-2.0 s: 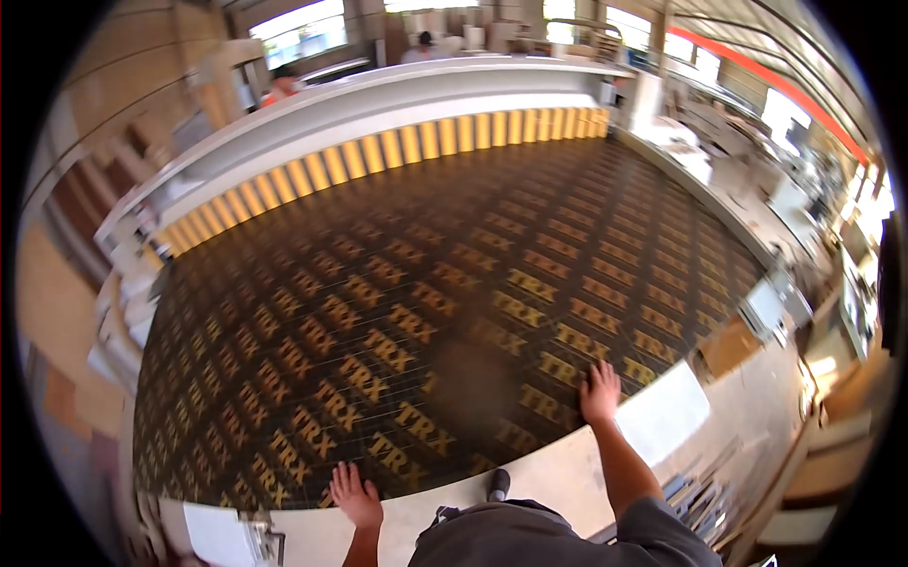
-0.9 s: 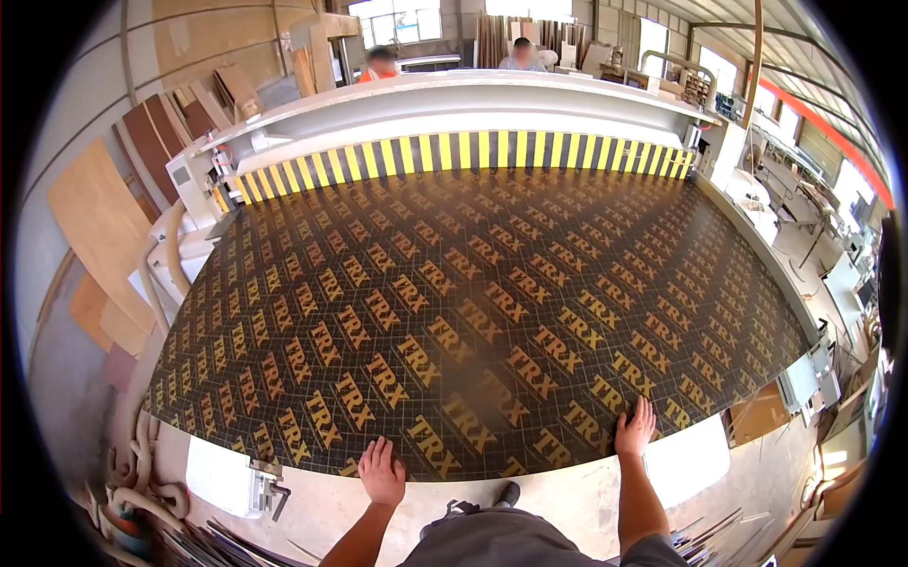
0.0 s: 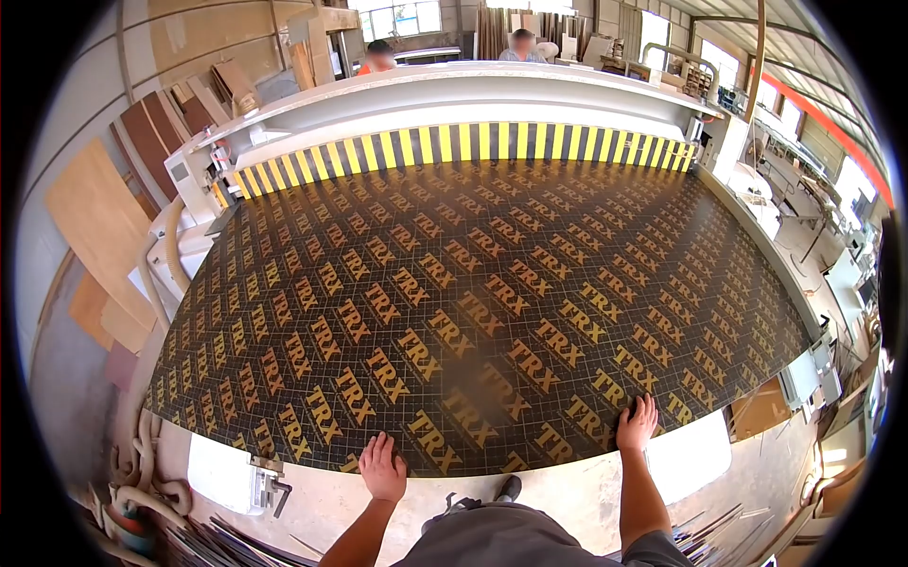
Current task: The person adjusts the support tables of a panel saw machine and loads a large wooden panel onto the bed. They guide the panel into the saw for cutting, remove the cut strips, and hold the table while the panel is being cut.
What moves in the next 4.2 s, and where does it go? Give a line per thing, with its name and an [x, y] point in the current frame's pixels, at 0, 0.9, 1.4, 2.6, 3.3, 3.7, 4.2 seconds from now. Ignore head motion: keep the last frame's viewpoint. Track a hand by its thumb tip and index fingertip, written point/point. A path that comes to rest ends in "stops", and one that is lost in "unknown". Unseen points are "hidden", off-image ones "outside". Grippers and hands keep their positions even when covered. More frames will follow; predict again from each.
large dark TRX-printed plywood panel: [468, 283] [469, 283] [468, 281] [445, 274] [504, 257] [483, 259] hidden
left hand: [398, 459]/[391, 439] [398, 458]/[391, 440] [397, 458]/[391, 440] [376, 464]/[391, 466] [378, 446]/[392, 439] [376, 433]/[393, 427] unknown
right hand: [628, 410]/[642, 396] [628, 410]/[643, 396] [628, 410]/[641, 397] [631, 440]/[618, 444] [641, 426]/[627, 421] [643, 425]/[629, 423] unknown

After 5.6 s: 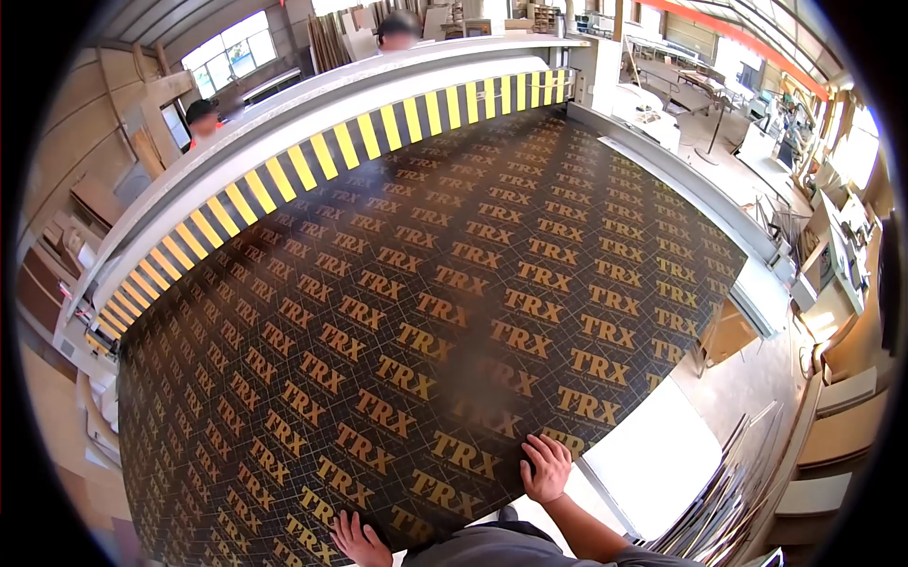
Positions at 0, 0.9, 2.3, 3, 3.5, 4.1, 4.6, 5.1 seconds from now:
large dark TRX-printed plywood panel: [390, 298] [420, 422] [234, 538] [276, 442] [288, 447] [328, 436] [343, 444] [375, 511]
left hand: [367, 522]/[352, 512] [500, 515]/[479, 490] outside outside outside outside outside outside
right hand: [524, 461]/[527, 446] [630, 500]/[648, 479] [505, 490]/[484, 488] [487, 492]/[476, 485] [487, 507]/[489, 497] [499, 566]/[504, 562] [488, 542]/[495, 526] [492, 530]/[501, 511]

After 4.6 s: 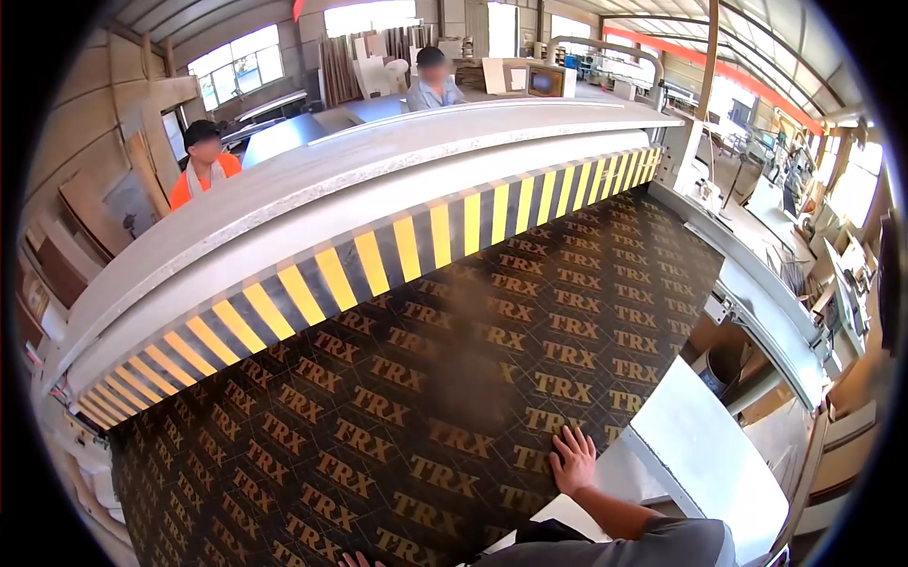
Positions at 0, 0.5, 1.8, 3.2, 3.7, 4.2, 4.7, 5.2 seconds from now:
large dark TRX-printed plywood panel: [418, 369] [451, 431] hidden hidden hidden hidden hidden hidden
left hand: [378, 560]/[356, 551] [376, 550]/[358, 544] outside/[759, 563] [825, 462]/[821, 468] [808, 437]/[805, 434] [781, 376]/[779, 382] [739, 326]/[735, 317] [679, 267]/[667, 254]

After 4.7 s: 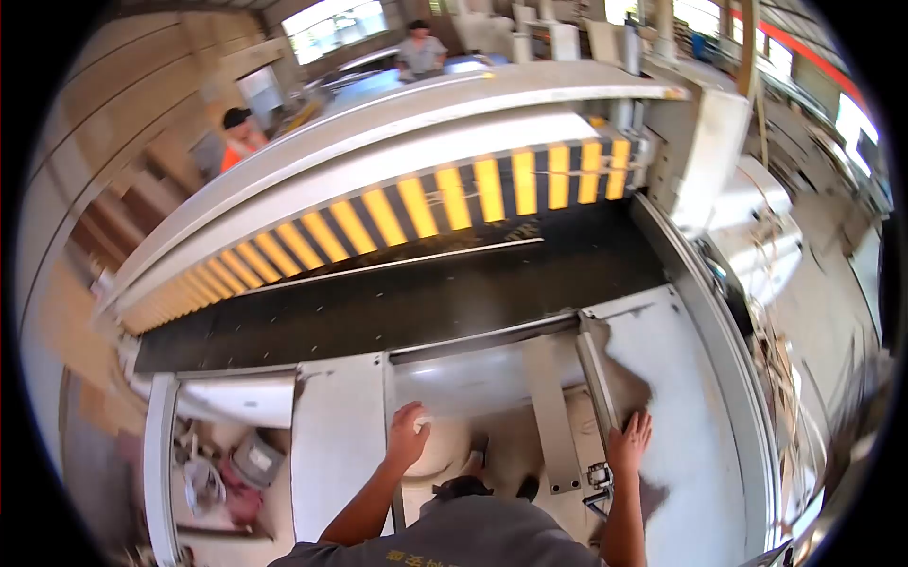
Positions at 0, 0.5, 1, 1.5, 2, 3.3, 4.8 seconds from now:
large dark TRX-printed plywood panel: [411, 252] [411, 252] [461, 243] [422, 254] [422, 254] [422, 254] hidden
left hand: [428, 426]/[425, 409] [440, 296]/[425, 273] [477, 247]/[460, 233] [524, 288]/[528, 263] [443, 341]/[443, 317] [437, 340]/[434, 319] [437, 342]/[434, 323]

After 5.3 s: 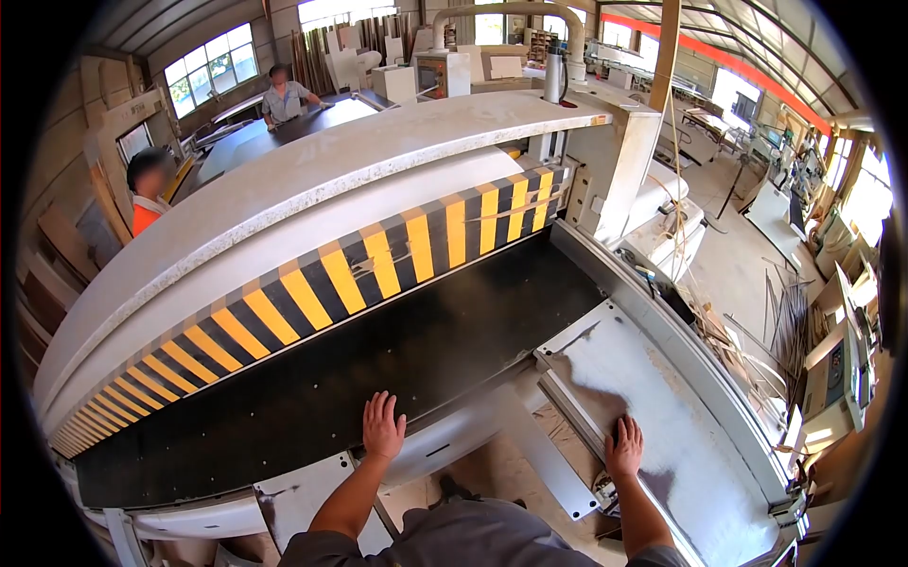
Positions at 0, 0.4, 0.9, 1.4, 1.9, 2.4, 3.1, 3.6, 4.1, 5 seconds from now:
left hand: [403, 417]/[393, 398] [402, 416]/[392, 397] [392, 410]/[381, 388] stops

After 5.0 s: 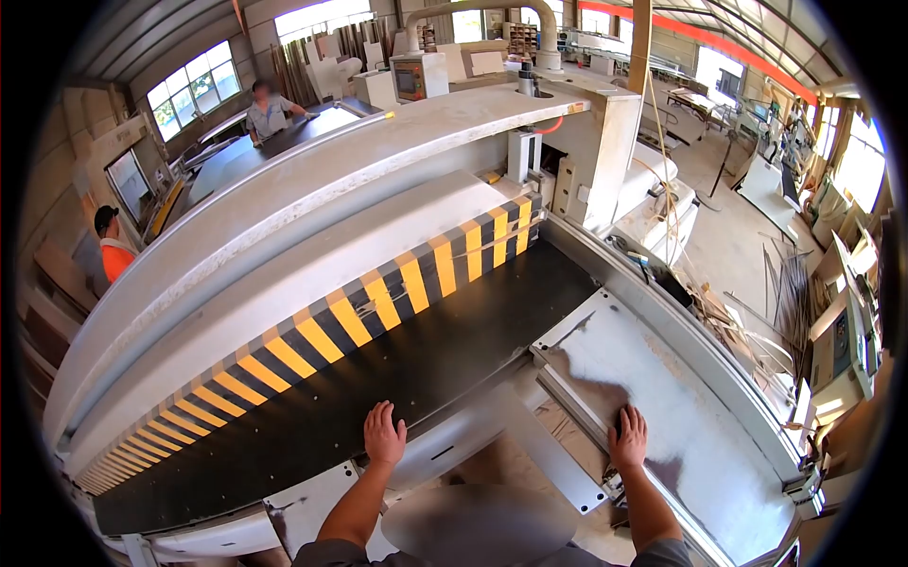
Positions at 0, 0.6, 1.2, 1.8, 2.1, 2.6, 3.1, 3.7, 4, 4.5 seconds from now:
long thin plywood offcut strip: hidden hidden hidden hidden hidden hidden hidden [460, 422] [495, 504] [542, 406]
left hand: [402, 421]/[391, 406] [402, 423]/[392, 407] [404, 423]/[395, 408] [404, 423]/[395, 408] [402, 421]/[395, 406] [410, 373]/[406, 359] [419, 335]/[414, 317] [452, 429]/[447, 421] [483, 514]/[480, 508] [702, 514]/[757, 505]

